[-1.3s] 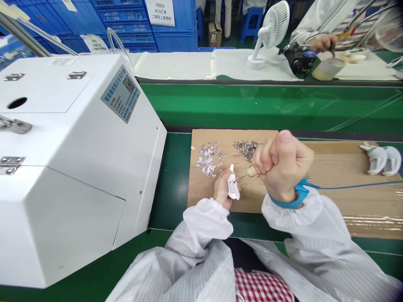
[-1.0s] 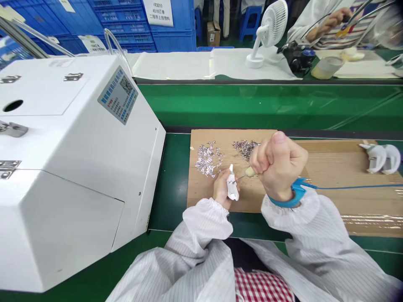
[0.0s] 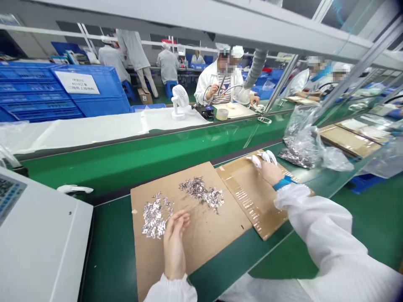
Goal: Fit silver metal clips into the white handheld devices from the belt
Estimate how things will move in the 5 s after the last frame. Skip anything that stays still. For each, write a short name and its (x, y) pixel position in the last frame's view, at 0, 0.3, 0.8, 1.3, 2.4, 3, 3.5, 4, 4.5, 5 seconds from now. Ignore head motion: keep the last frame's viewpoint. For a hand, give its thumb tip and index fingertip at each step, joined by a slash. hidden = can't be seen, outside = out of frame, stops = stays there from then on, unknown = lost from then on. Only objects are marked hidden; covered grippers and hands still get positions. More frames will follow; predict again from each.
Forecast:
white handheld device: (256, 161) (263, 165) stops
white handheld device: (74, 189) (74, 189) (94, 180) (107, 174) (171, 220) (171, 224) (124, 250) (158, 235) (169, 234) (185, 238)
screwdriver with pale yellow handle: hidden hidden hidden hidden (200, 198) hidden hidden (211, 226) (198, 228) (175, 229)
left hand: (185, 214)/(185, 213) (169, 214)/(170, 213) (108, 173)/(85, 176) (96, 165)/(108, 162) (169, 201)/(170, 189) (169, 205)/(167, 194) (125, 228)/(126, 221) (156, 212)/(159, 203) (165, 210)/(170, 202) (184, 216)/(185, 216)

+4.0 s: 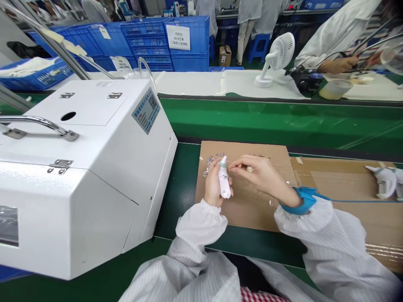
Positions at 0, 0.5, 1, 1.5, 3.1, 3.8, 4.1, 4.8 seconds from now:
white handheld device: (224, 179) (235, 184) (241, 195) (241, 195) (242, 194) hidden hidden (349, 123)
screwdriver with pale yellow handle: (271, 201) (266, 193) (258, 180) (262, 179) (259, 184) hidden hidden hidden
left hand: (220, 162)/(222, 158) (228, 165)/(232, 161) (239, 179)/(237, 179) (237, 180)/(237, 179) (236, 182)/(237, 180) (227, 155)/(225, 153) (214, 163)/(214, 163) (214, 175)/(214, 175)
right hand: (233, 168)/(229, 171) (232, 177)/(228, 182) (295, 146)/(286, 178) (293, 142)/(285, 172) (287, 151)/(282, 182) unknown

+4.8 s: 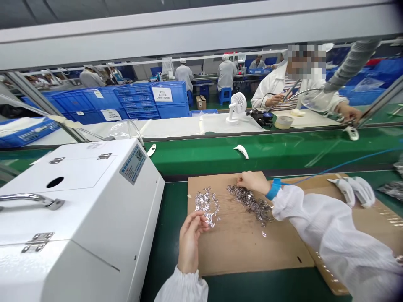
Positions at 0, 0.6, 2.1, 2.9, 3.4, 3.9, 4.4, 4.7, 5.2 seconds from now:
left hand: (204, 215)/(205, 214) (238, 193)/(241, 205) unknown
right hand: (234, 184)/(237, 183) (242, 200)/(238, 201) unknown

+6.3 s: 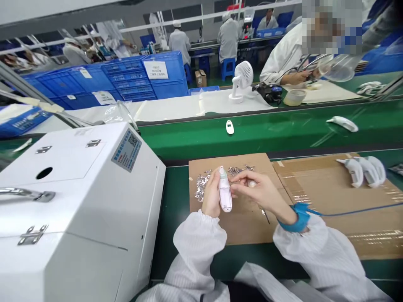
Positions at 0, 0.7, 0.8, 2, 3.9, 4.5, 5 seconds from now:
white handheld device: (225, 190) (218, 201) (218, 201) (199, 205) (228, 214) (228, 212) (220, 153)
screwdriver with pale yellow handle: (253, 185) (250, 195) hidden hidden (243, 200) (257, 195) (248, 172)
left hand: (221, 169)/(224, 166) (220, 172)/(221, 170) (219, 173)/(220, 171) (199, 186)/(204, 183) (229, 191)/(233, 198) (223, 193)/(230, 196) (217, 185)/(218, 183)
right hand: (231, 187)/(232, 185) (228, 197)/(227, 196) (229, 196)/(225, 194) (222, 188)/(221, 190) (257, 166)/(260, 192) (262, 158)/(265, 183) (221, 162)/(223, 160)

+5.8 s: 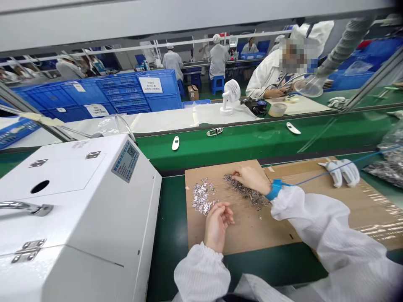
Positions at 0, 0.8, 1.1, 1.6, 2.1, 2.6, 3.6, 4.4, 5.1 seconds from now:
white handheld device: hidden (158, 166) (158, 166) (158, 166) (177, 156) (218, 197) (217, 208) (185, 216) (211, 220)
left hand: (227, 206)/(227, 206) (226, 211)/(226, 209) (219, 213)/(220, 212) (184, 173)/(184, 169) (175, 157)/(177, 152) (214, 179)/(222, 175) (214, 185)/(222, 178) (182, 199)/(187, 193) (208, 197)/(210, 194)
right hand: (234, 176)/(233, 176) (231, 189)/(228, 191) (214, 195)/(214, 197) (236, 209)/(236, 213) (235, 205)/(231, 209) (229, 186)/(226, 187) (232, 202)/(226, 204) (221, 206)/(220, 207) (217, 212)/(217, 213)

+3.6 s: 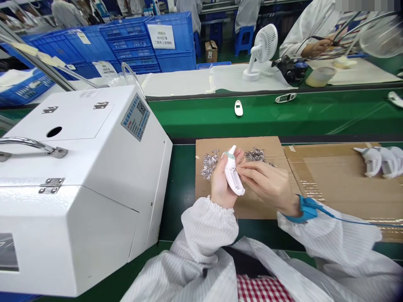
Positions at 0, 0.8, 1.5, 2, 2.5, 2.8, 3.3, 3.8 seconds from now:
white handheld device: (233, 173) (195, 178) (220, 186) (220, 187) (236, 192) stops
left hand: (225, 155)/(235, 149) (191, 166)/(196, 160) (216, 167)/(219, 165) (216, 169)/(218, 168) (234, 177)/(236, 180) stops
right hand: (243, 173)/(236, 174) (228, 177)/(226, 179) (224, 181)/(225, 183) (224, 185)/(222, 187) (276, 144)/(272, 176) (264, 149)/(265, 178) (264, 148)/(263, 177) (267, 147)/(267, 176)

